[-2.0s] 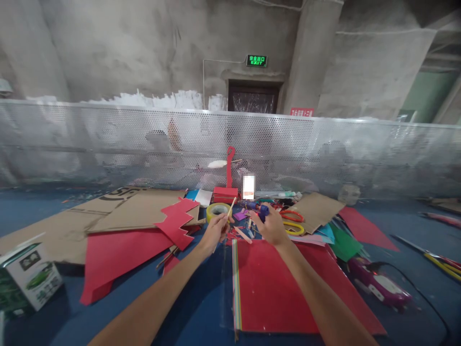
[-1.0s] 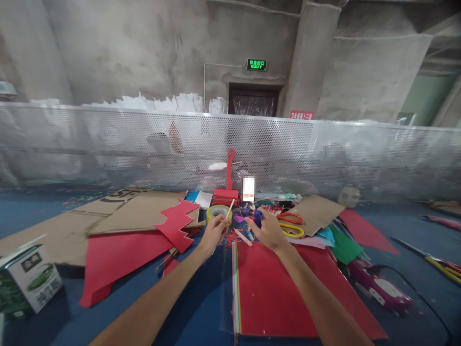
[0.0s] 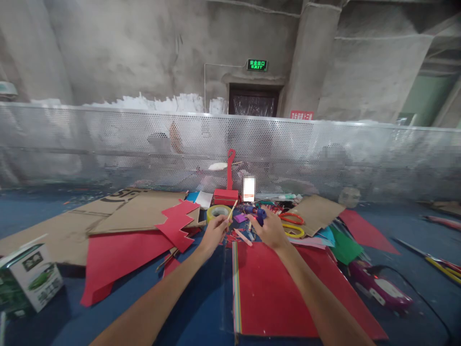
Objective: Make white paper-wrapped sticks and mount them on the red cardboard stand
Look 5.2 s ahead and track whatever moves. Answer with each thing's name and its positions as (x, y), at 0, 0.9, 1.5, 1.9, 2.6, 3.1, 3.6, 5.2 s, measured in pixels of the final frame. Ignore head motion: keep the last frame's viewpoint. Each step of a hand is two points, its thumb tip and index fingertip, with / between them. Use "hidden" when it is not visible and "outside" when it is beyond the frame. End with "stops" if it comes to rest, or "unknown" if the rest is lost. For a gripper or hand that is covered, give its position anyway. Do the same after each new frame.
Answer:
blue hot glue gun: (259, 213) (256, 215) (261, 211) (258, 212) (265, 209) (267, 208) (267, 208) (276, 205)
thin wooden stick: (227, 223) (226, 219) (228, 220) (228, 220) (229, 218) (229, 217) (228, 217) (224, 214)
left hand: (232, 219)/(232, 223) (229, 218)/(227, 223) (231, 221)/(227, 224) (231, 221)/(227, 223) (231, 221)/(227, 223) (231, 220)/(227, 223) (230, 219)/(227, 223) (226, 217)/(224, 216)
right hand: (250, 216)/(251, 214) (247, 218)/(249, 217) (252, 213)/(256, 214) (250, 215)/(252, 214) (255, 211)/(258, 212) (257, 208)/(257, 213) (257, 209)/(257, 213) (265, 212)/(271, 214)

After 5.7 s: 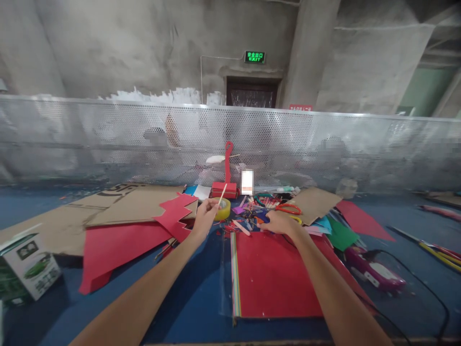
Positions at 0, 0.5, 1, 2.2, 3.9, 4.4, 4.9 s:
thin wooden stick: (220, 201) (228, 205) (223, 204) (233, 214) (245, 210) (246, 211) (238, 212)
white tissue sheet: (202, 192) (202, 192) (202, 192) (202, 192) (201, 182) (193, 169) (217, 197)
left hand: (220, 204)/(218, 204) (227, 208)/(228, 209) (223, 206)/(222, 207) (236, 210)/(231, 209) (199, 184)/(195, 186) (188, 162)/(186, 165) (203, 182)/(207, 179)

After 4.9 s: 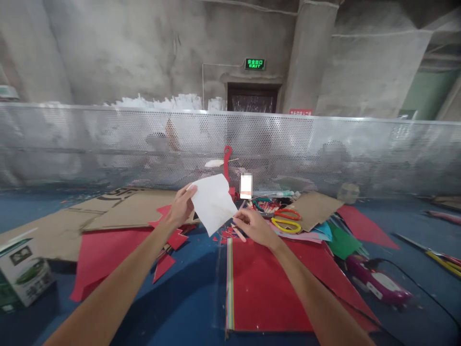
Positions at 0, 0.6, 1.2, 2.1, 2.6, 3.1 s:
white tissue sheet: (214, 202) (209, 205) (216, 220) (216, 227) (215, 233) (217, 224)
left hand: (199, 187)/(204, 184) (202, 192)/(208, 189) (210, 205)/(213, 195) (224, 221)/(222, 223) (226, 222)/(226, 227) (224, 219)/(226, 213)
right hand: (234, 219)/(236, 225) (238, 219)/(239, 223) (236, 219)/(234, 222) (233, 223)/(230, 216) (235, 227)/(232, 226) (239, 227)/(236, 227)

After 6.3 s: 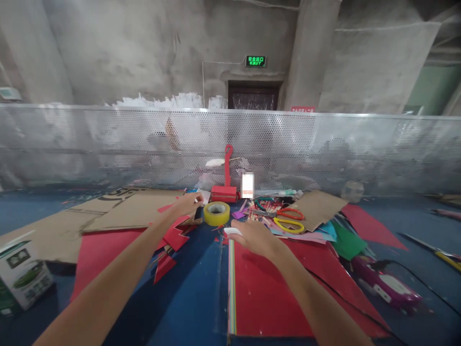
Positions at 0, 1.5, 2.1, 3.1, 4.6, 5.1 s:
blue hot glue gun: hidden hidden hidden (262, 210) (244, 208) (244, 208)
thin wooden stick: hidden hidden (222, 231) (210, 248) stops
white tissue sheet: (232, 232) (225, 217) (211, 213) (212, 223) (213, 219) (213, 219)
left hand: (204, 202)/(203, 204) (224, 220)/(226, 213) (210, 208)/(210, 206) (215, 214)/(218, 211) stops
right hand: (229, 236)/(234, 231) (227, 230)/(229, 225) (237, 222)/(239, 225) (260, 210)/(261, 220) (237, 214)/(239, 213) (238, 214)/(240, 213)

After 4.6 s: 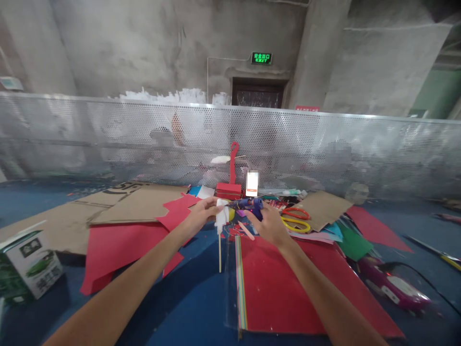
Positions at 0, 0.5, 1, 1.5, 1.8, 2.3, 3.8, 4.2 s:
blue hot glue gun: (252, 206) (253, 205) (262, 203) (259, 203) (256, 204) (254, 205) (277, 202) (268, 221)
thin wooden stick: (220, 240) (220, 241) (220, 239) (219, 242) (220, 242) (223, 242) (235, 229) (235, 237)
right hand: (246, 210)/(247, 210) (247, 211)/(248, 210) (250, 208)/(249, 213) (251, 206)/(252, 216) (248, 208)/(254, 221) (247, 210)/(247, 214) (268, 214)/(272, 213) (264, 230)/(271, 229)

